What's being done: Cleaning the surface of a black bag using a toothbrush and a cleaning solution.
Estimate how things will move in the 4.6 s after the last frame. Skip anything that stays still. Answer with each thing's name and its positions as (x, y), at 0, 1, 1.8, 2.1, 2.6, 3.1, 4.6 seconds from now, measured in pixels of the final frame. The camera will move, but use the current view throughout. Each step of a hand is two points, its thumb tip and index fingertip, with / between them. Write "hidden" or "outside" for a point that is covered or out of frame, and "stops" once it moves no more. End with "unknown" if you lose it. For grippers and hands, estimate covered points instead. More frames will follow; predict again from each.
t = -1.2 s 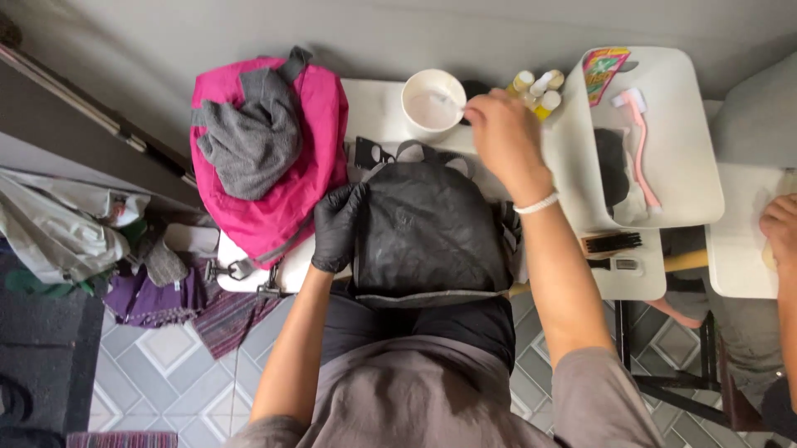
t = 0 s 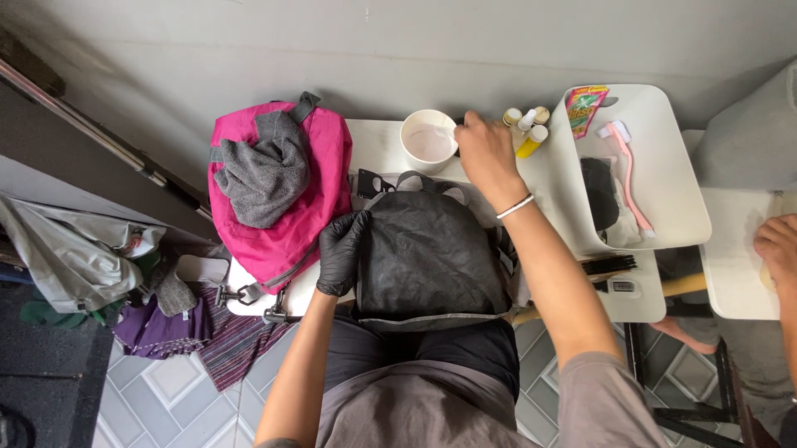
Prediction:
small clear-handled toothbrush: (450, 133) (438, 210) (408, 268) (396, 289) (390, 269) (393, 297) (391, 272)
right hand: (461, 138)/(463, 144) (460, 212)/(450, 212) (422, 276)/(417, 281) (415, 285)/(412, 294) (406, 277)/(397, 284) (409, 288)/(409, 297) (405, 273)/(397, 280)

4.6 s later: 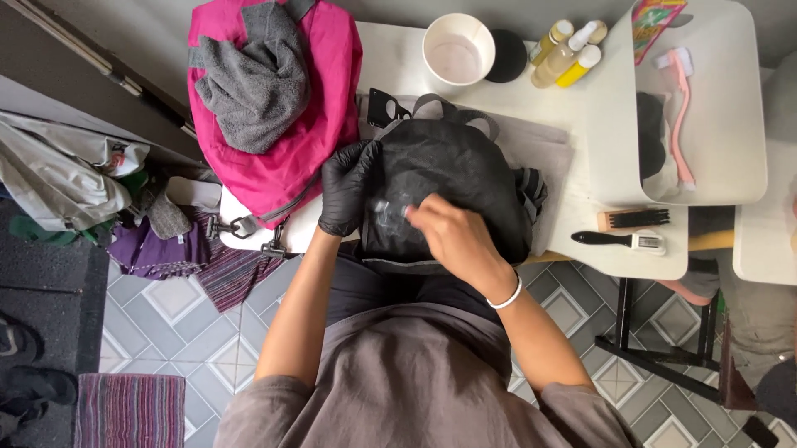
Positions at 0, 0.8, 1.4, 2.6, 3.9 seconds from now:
small clear-handled toothbrush: (403, 210) (429, 214) (407, 232) (409, 209) (411, 235)
right hand: (419, 212)/(409, 218) (430, 236)/(427, 243) (421, 241)/(417, 245) (408, 231)/(407, 239) (423, 245)/(420, 252)

